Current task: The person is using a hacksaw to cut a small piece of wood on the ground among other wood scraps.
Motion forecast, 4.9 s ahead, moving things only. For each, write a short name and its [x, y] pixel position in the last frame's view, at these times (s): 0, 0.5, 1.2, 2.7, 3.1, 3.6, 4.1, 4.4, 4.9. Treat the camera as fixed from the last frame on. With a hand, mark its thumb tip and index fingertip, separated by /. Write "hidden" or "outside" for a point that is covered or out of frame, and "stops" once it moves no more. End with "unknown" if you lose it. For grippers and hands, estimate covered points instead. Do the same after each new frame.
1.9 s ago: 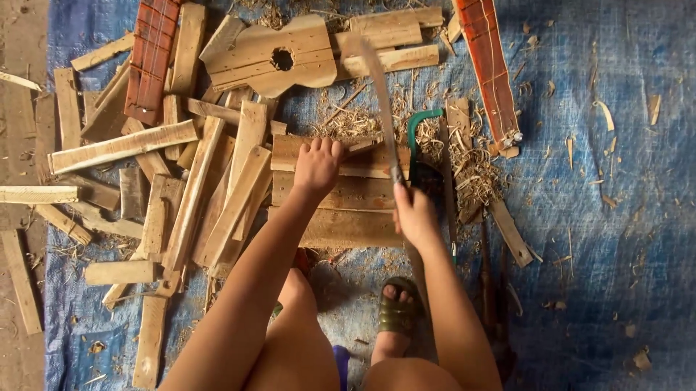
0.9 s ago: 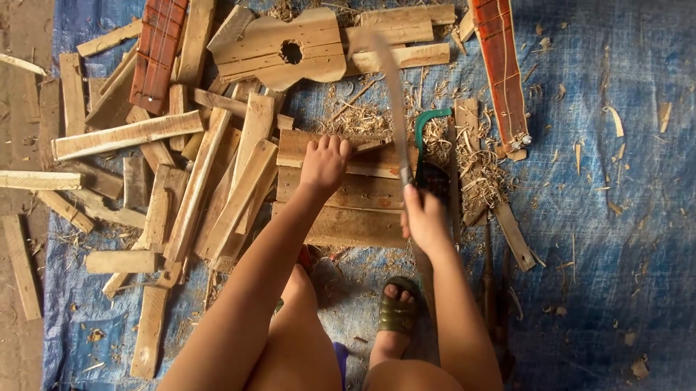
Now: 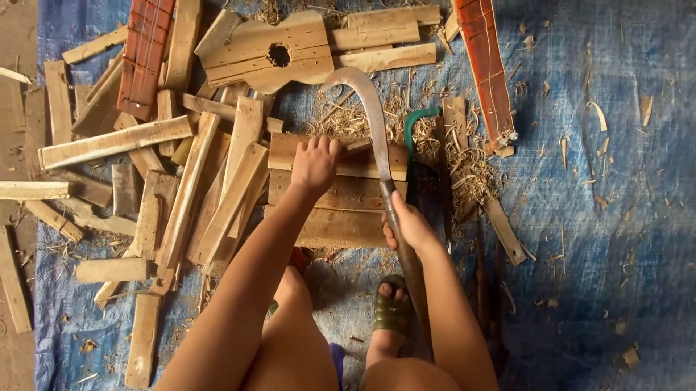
long-handled curved billhook knife: [387, 187] [421, 166] [393, 185] [414, 167] [389, 188] [398, 178] [389, 188] [392, 188] [437, 178]
right hand: [395, 192]/[382, 221] [421, 177]/[410, 194] [391, 196]/[389, 221] [410, 183]/[417, 200] [387, 197]/[387, 220] [398, 189]/[390, 213] [387, 200]/[389, 222] [395, 194]/[389, 221] [429, 184]/[421, 198]

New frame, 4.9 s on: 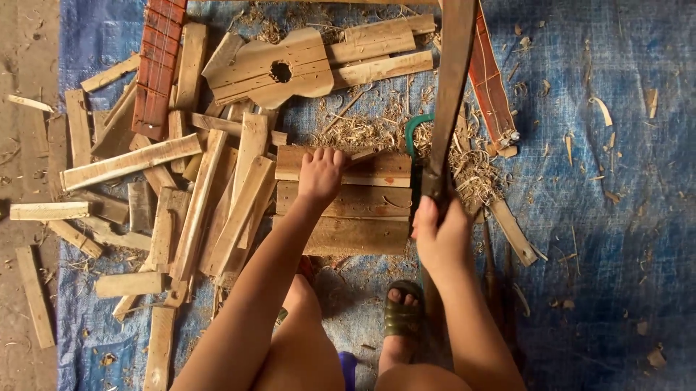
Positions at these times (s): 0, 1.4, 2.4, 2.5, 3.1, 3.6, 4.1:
long-handled curved billhook knife: [433, 181] [396, 193] [386, 191] [386, 191] [394, 191] [396, 190] [416, 182]
right hand: [425, 188]/[420, 203] [390, 202]/[397, 225] [378, 207]/[401, 214] [376, 209]/[400, 215] [387, 209]/[409, 216] [389, 208]/[405, 220] [414, 193]/[411, 210]

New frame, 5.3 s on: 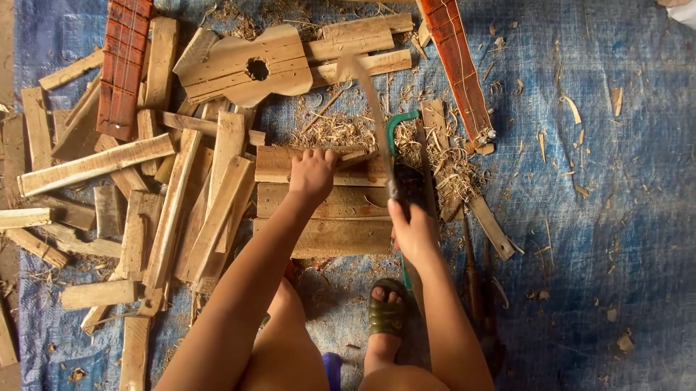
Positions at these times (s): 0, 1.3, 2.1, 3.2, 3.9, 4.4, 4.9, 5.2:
long-handled curved billhook knife: [394, 189] [388, 187] [401, 178] [415, 188] [386, 210] [408, 190] [386, 213] [387, 211]
right hand: [391, 202]/[390, 228] [381, 203]/[393, 219] [401, 192]/[404, 208] [408, 207]/[417, 218] [383, 223]/[383, 245] [406, 205]/[408, 221] [381, 224]/[393, 241] [386, 225]/[388, 246]

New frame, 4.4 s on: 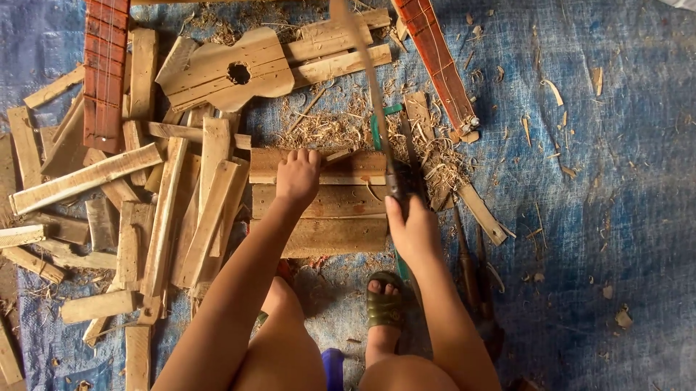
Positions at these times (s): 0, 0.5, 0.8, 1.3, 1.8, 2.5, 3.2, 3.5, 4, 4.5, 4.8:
long-handled curved billhook knife: [393, 180] [374, 205] [375, 203] [397, 187] [372, 204] [383, 213] [387, 200] [383, 208] [379, 217] stops
right hand: [391, 195]/[395, 212] [370, 216]/[383, 233] [374, 217]/[378, 238] [392, 199]/[399, 207] [372, 214]/[373, 237] [378, 227]/[392, 238] [385, 217]/[396, 232] [377, 225]/[391, 236] [378, 230]/[385, 248] [380, 229]/[399, 237] [378, 228]/[382, 247]

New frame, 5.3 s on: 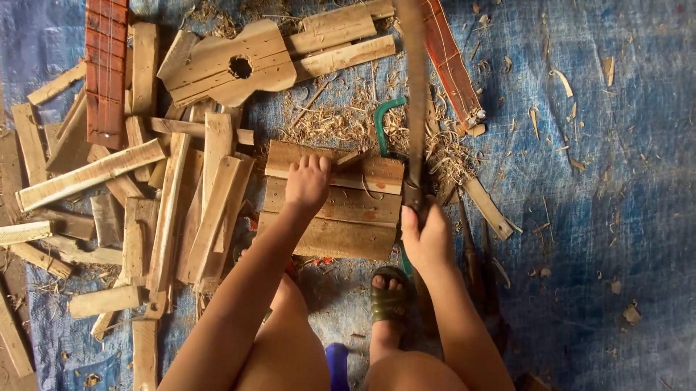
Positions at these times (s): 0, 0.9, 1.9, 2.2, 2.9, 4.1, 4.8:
long-handled curved billhook knife: [413, 192] [390, 208] [387, 208] [384, 209] [411, 192] [424, 191] [389, 206]
right hand: [403, 207]/[413, 206] [390, 217]/[389, 241] [386, 217]/[397, 232] [384, 220]/[385, 238] [405, 206]/[406, 217] [416, 205]/[419, 208] [387, 218]/[393, 238]

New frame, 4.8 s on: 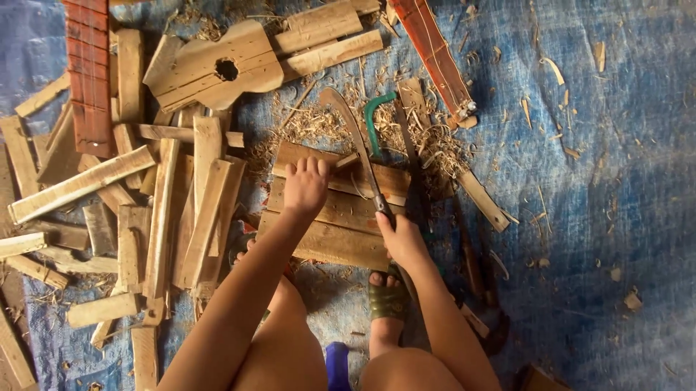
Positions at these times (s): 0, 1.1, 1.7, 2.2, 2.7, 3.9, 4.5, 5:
long-handled curved billhook knife: [381, 203] [382, 202] [381, 204] [403, 186] [373, 192] [388, 211] stops
right hand: [379, 215]/[387, 235] [382, 212]/[383, 235] [386, 209]/[380, 235] [399, 201]/[399, 214] [374, 203]/[378, 227] [386, 222]/[389, 248] stops

